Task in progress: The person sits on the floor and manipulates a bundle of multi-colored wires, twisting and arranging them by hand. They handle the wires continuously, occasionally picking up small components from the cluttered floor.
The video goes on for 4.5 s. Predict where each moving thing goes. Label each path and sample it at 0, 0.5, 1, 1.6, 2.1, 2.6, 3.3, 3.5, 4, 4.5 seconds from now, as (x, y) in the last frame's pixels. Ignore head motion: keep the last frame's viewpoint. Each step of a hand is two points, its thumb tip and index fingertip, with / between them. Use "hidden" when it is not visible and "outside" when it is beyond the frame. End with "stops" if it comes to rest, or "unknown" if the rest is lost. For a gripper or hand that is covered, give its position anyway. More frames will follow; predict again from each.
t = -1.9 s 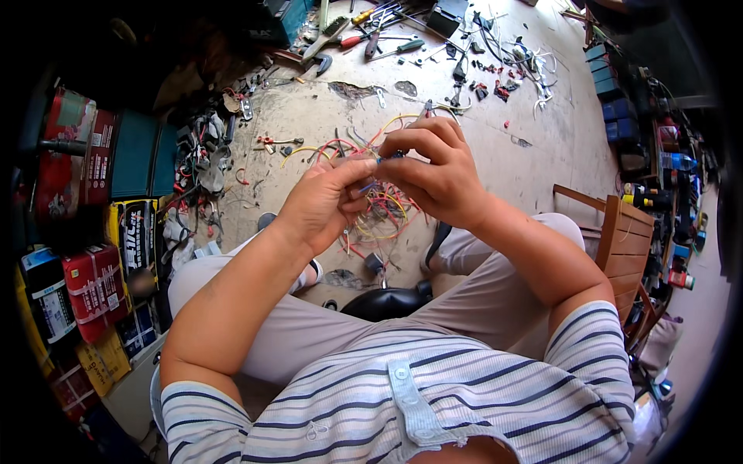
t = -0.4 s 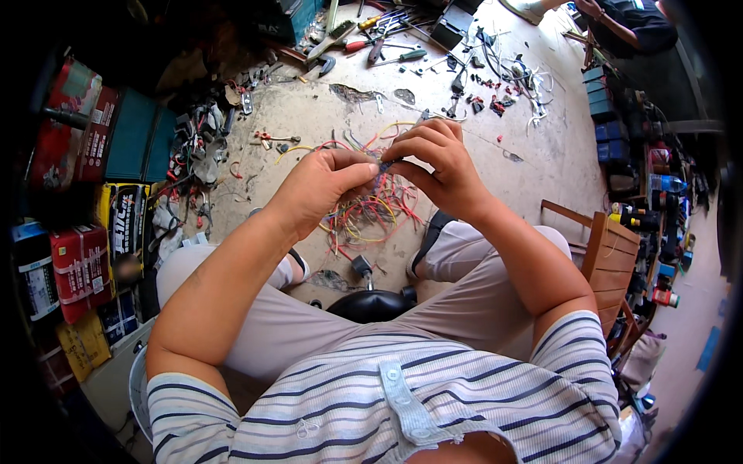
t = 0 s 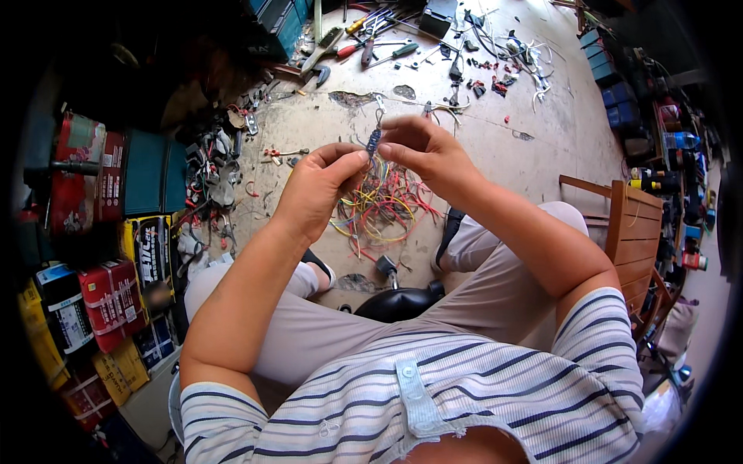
blue braided wire piece with end loop: (374, 140) (370, 143) (364, 150) (364, 146) (349, 141) (365, 147) (372, 154) stops
left hand: (362, 157)/(367, 153) (355, 159)/(359, 156) (352, 164)/(355, 161) (352, 160)/(350, 157) (337, 155)/(338, 152) (349, 159)/(353, 158) (364, 173)/(362, 168) (362, 175)/(360, 174) (357, 166)/(359, 168) (357, 168)/(359, 171)
right hand: (386, 147)/(380, 133) (375, 165)/(362, 165) (369, 173)/(363, 177) (363, 174)/(365, 187) (359, 179)/(359, 187) (362, 168)/(365, 173) (373, 173)/(376, 178) (374, 174)/(375, 181) (372, 168)/(373, 173) (375, 163)/(372, 154)

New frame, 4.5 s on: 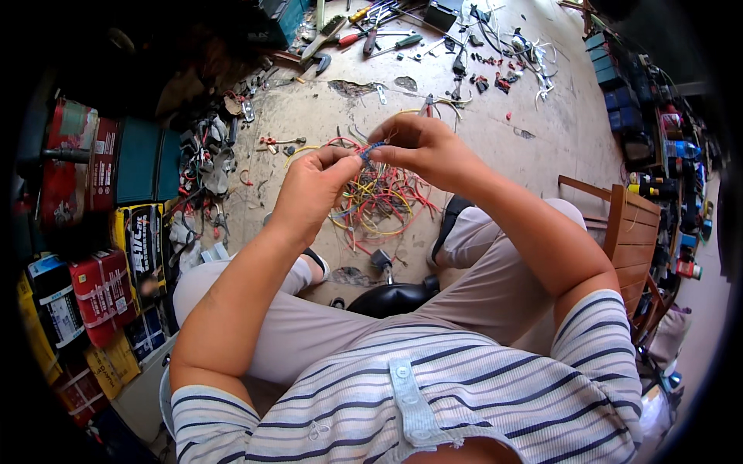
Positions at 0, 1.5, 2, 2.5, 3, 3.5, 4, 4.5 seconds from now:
blue braided wire piece with end loop: (370, 151) (369, 141) (362, 135) (363, 138) (367, 151) (365, 154) (370, 145) (372, 150)
left hand: (357, 160)/(359, 163) (354, 150)/(357, 152) (347, 142)/(349, 144) (348, 145)/(350, 151) (353, 154)/(350, 165) (352, 155)/(351, 167) (356, 152)/(354, 160) (362, 156)/(366, 157)
right hand: (376, 156)/(374, 146) (368, 162)/(368, 160) (364, 163)/(363, 167) (382, 149)/(379, 128) (378, 164)/(369, 143) (382, 165)/(373, 151) (384, 163)/(376, 151) (388, 163)/(381, 151)

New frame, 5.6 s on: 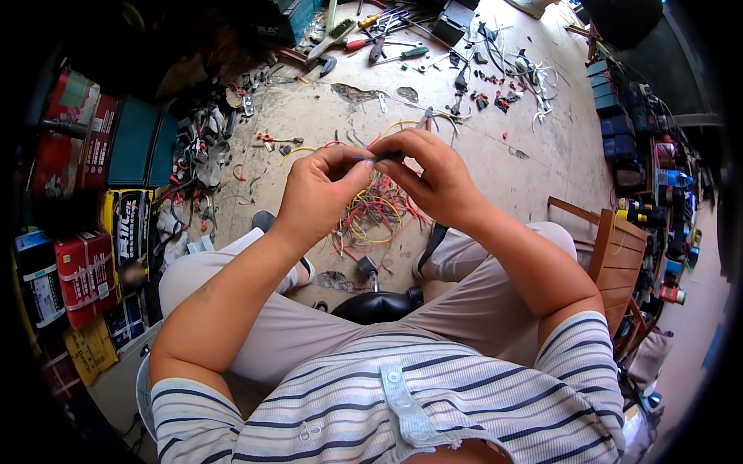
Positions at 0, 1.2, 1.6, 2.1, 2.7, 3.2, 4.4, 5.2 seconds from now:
blue braided wire piece with end loop: (381, 158) (378, 160) (377, 160) (382, 159) hidden hidden (406, 145) (388, 167)
left hand: (368, 166)/(374, 159) (369, 166)/(373, 165) (366, 163)/(372, 164) (371, 167)/(374, 166) (355, 166)/(352, 163) (346, 125)/(354, 130) (390, 159)/(393, 157) (373, 183)/(379, 177)
right hand: (387, 168)/(383, 152) (386, 167)/(382, 155) (388, 163)/(375, 150) (391, 159)/(383, 140) (372, 164)/(374, 141) (389, 149)/(387, 146) (613, 238)/(612, 240) (421, 175)/(402, 156)

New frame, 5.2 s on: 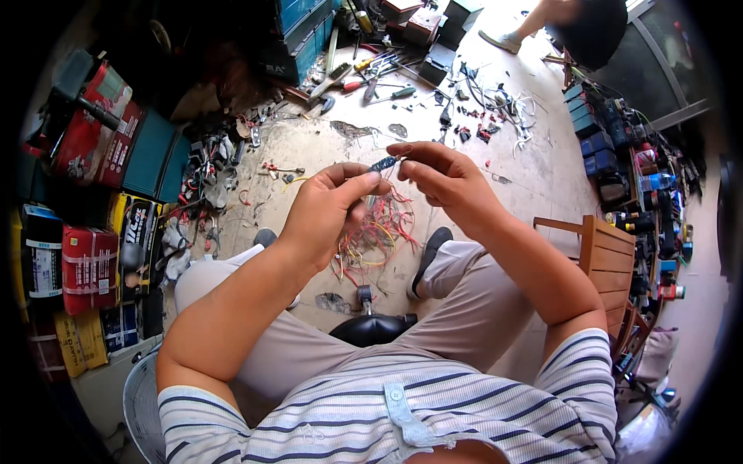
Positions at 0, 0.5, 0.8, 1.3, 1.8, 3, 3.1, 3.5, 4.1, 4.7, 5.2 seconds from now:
blue braided wire piece with end loop: (383, 164) (364, 140) (361, 127) (358, 129) (357, 130) (348, 148) (347, 150) (355, 152) (344, 144) (350, 135) (351, 130)
thin pale yellow wire: hidden hidden hidden hidden hidden (357, 154) (358, 156) (361, 161) (367, 156) (389, 126) (405, 106)
left hand: (372, 175)/(376, 173) (354, 156)/(363, 157) (353, 143)/(362, 145) (353, 144)/(364, 147) (351, 148)/(362, 145) (339, 161)/(342, 163) (339, 163)/(342, 165) (346, 164)/(347, 166) (338, 158)/(337, 158) (340, 147)/(348, 150) (340, 143)/(349, 151)
right hand: (409, 168)/(394, 157) (377, 131)/(357, 135) (372, 118)/(350, 122) (367, 119)/(349, 129) (367, 125)/(348, 133) (352, 166)/(351, 157) (353, 167)/(351, 154) (358, 168)/(357, 152) (382, 165)/(376, 164) (386, 121)/(386, 127) (409, 92)/(407, 103)

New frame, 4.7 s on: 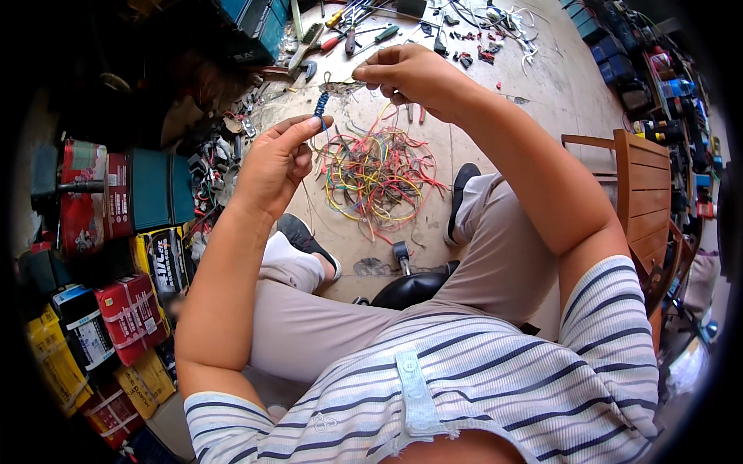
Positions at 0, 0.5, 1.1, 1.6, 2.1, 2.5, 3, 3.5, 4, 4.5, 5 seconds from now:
blue braided wire piece with end loop: (322, 104) (319, 100) (326, 106) (347, 117) (358, 126) (334, 112) (323, 103) (310, 100) (311, 103) (318, 95) (382, 115)
thin pale yellow wire: (346, 87) (349, 60) (351, 61) (361, 51) (375, 34) (355, 59) (345, 65) (327, 85) (373, 85) (385, 84) hidden
left hand: (314, 122)/(325, 121) (310, 119)/(326, 122) (318, 126)/(334, 127) (337, 134)/(346, 133) (349, 141)/(356, 141) (330, 129)/(332, 119) (318, 123)/(327, 114) (305, 118)/(314, 114) (306, 121)/(315, 117) (314, 116)/(321, 111) (370, 132)/(373, 128)
right hand: (357, 76)/(362, 80) (373, 35)/(376, 47) (365, 40)/(372, 53) (377, 36)/(372, 51) (391, 35)/(382, 44) (373, 37)/(372, 45) (345, 60)/(356, 65) (338, 78)/(328, 98) (390, 28)/(365, 33) (396, 20)/(376, 24) (359, 47)/(345, 54)

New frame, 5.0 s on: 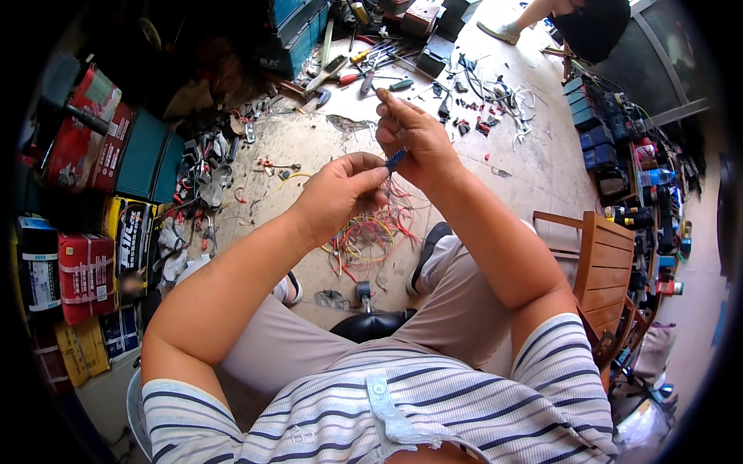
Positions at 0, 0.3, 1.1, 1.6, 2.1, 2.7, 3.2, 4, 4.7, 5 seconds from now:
blue braided wire piece with end loop: (396, 159) (399, 157) (391, 145) (396, 154) (368, 152) (318, 120) (328, 104) (327, 108) (349, 131) (349, 133)
thin pale yellow wire: hidden hidden (383, 126) (385, 143) (405, 131) (382, 125) (324, 160) (339, 135) (360, 143) (363, 146)
left hand: (382, 171)/(384, 168) (386, 166)/(390, 164) (380, 158)/(383, 159) (382, 165)/(386, 165) (355, 163)/(359, 163) (314, 136)/(312, 135) (320, 123)/(322, 125) (321, 127)/(322, 127) (337, 149)/(343, 148) (336, 151)/(344, 151)
right hand: (394, 95)/(378, 96) (392, 91)/(378, 91) (393, 89)/(374, 90) (400, 91)/(385, 95) (435, 77)/(425, 79) (430, 81)/(430, 87) (332, 167)/(338, 162) (343, 153)/(349, 153) (354, 151)/(357, 153) (354, 153)/(361, 157)

